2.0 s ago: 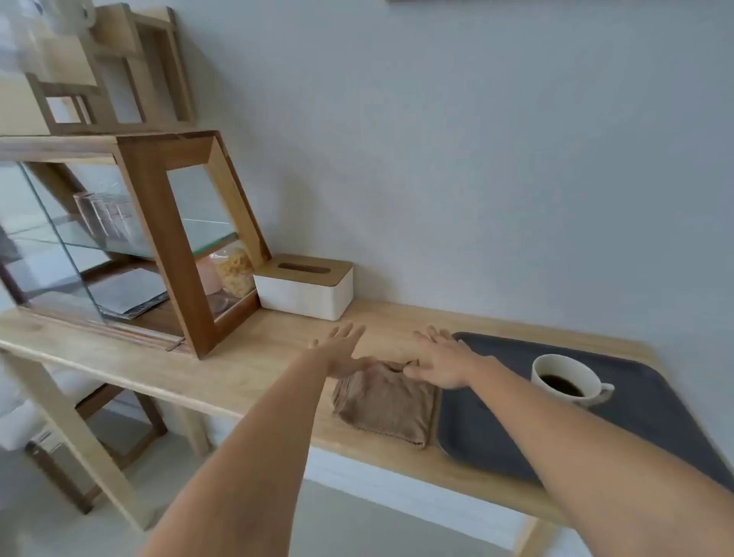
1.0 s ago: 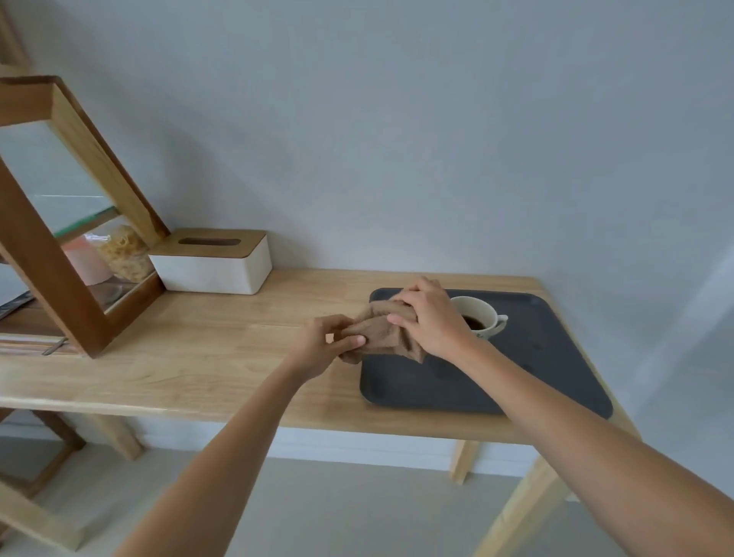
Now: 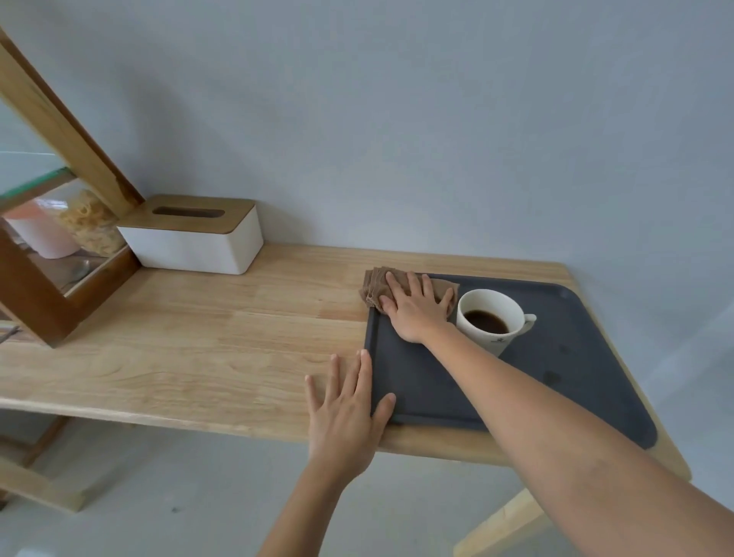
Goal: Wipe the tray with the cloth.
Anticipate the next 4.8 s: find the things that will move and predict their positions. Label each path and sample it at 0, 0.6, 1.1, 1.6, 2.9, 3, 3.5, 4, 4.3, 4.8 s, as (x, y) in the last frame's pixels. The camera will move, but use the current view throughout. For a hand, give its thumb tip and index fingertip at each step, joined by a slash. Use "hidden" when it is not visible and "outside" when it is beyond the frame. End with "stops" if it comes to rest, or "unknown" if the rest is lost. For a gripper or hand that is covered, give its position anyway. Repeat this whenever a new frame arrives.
brown cloth: (401, 291) (401, 343) (453, 385) (547, 395) (487, 398) (487, 398) (487, 398) (487, 398) (482, 389) (495, 306)
white coffee cup: (489, 323) (489, 323) (489, 323) (489, 323) (501, 324) (496, 317) (421, 279) (412, 279) stops
left hand: (391, 386)/(359, 340) (427, 419)/(358, 351) (427, 420)/(359, 349) (427, 419)/(360, 350) (518, 343)/(483, 301) (513, 335)/(479, 294) (427, 297)/(410, 261) (409, 321)/(369, 272) (404, 345)/(379, 340) (429, 355)/(383, 328)
right hand: (384, 295)/(391, 273) (398, 358)/(392, 329) (467, 406)/(442, 370) (557, 410)/(534, 379) (524, 346)/(524, 296) (516, 335)/(514, 290) (433, 297)/(436, 259) (449, 331)/(439, 289) (453, 385)/(433, 356) (468, 294)/(463, 278)

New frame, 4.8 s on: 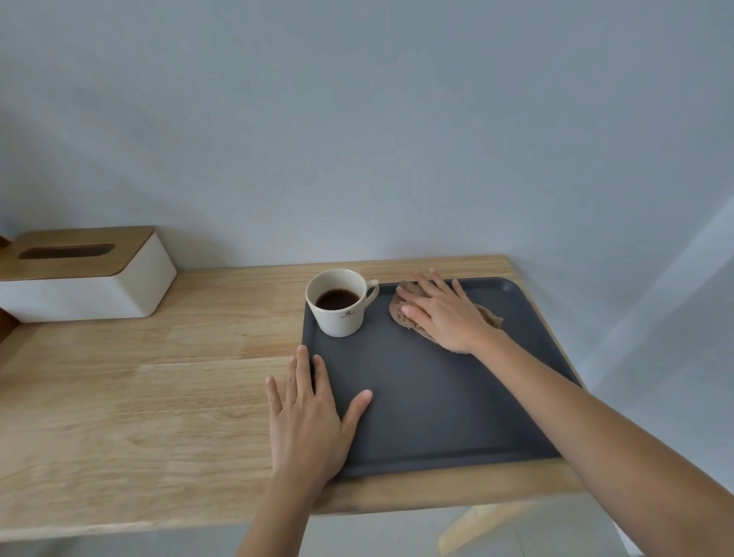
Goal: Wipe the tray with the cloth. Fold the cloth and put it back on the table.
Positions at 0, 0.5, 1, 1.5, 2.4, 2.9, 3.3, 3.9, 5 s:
brown cloth: (439, 312) (468, 396) (469, 319) (499, 316) (472, 393) (481, 399) (522, 368) (294, 362) (197, 418)
left hand: (365, 389)/(316, 359) (366, 392)/(318, 354) (367, 390)/(320, 350) (367, 389)/(318, 353) (366, 386)/(319, 351) (403, 378)/(383, 333) (492, 350)/(495, 318) (278, 336)/(288, 320) (210, 383)/(216, 323)
right hand: (407, 307)/(402, 287) (434, 407)/(422, 361) (434, 308)/(439, 283) (478, 314)/(481, 288) (442, 383)/(435, 345) (525, 402)/(543, 411) (520, 313)/(511, 299) (319, 282)/(299, 269) (320, 341)/(331, 309)

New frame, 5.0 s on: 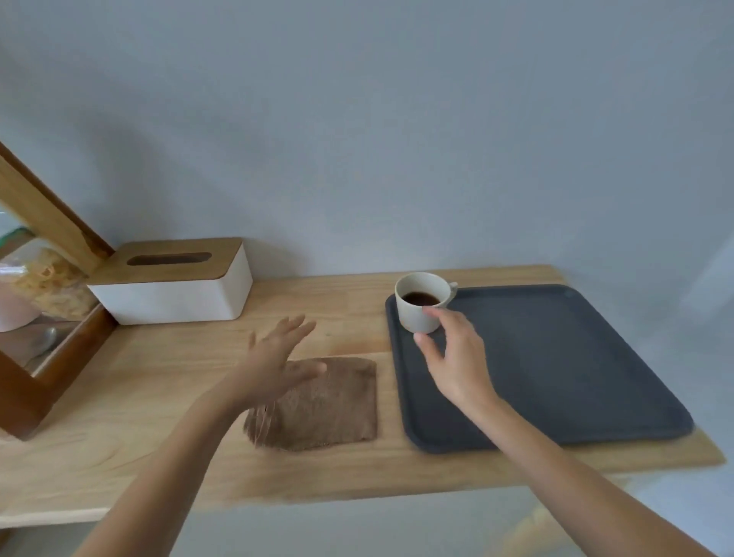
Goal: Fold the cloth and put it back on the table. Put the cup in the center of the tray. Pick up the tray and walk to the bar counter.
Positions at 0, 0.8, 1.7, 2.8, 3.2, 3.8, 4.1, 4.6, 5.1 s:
white coffee cup: (421, 302) (479, 304) (500, 334) outside outside outside outside outside outside
dark gray tray: (528, 362) (528, 362) (513, 370) outside outside outside outside outside outside
left hand: (330, 368)/(317, 320) (480, 323)/(462, 291) (421, 339)/(400, 320) outside outside outside outside outside outside
right hand: (418, 333)/(425, 305) (502, 325)/(502, 293) (621, 342)/(615, 324) outside unknown

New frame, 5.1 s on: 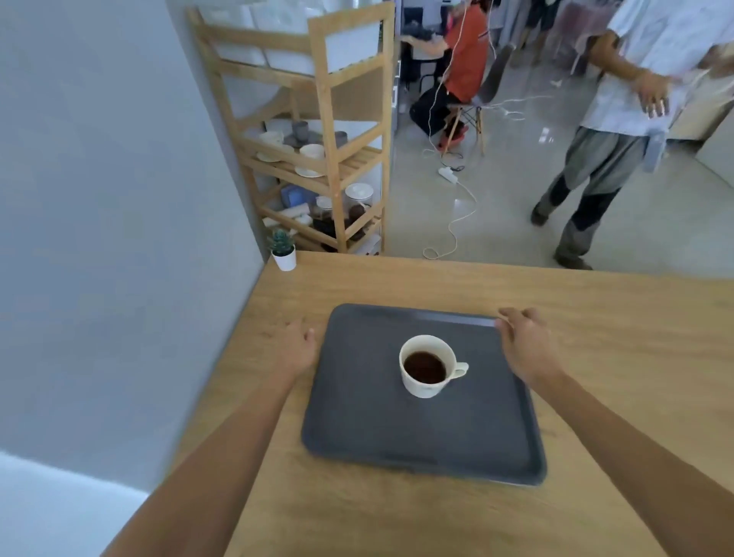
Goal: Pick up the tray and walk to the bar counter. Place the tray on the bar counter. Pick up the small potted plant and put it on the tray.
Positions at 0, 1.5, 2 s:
small succulent in white pot: (283, 251) (489, 260) (570, 272)
left hand: (309, 331)/(303, 322) (476, 251)/(488, 252) (561, 269)/(576, 273)
right hand: (502, 324)/(502, 317) (517, 252)/(496, 259) (598, 271)/(572, 272)

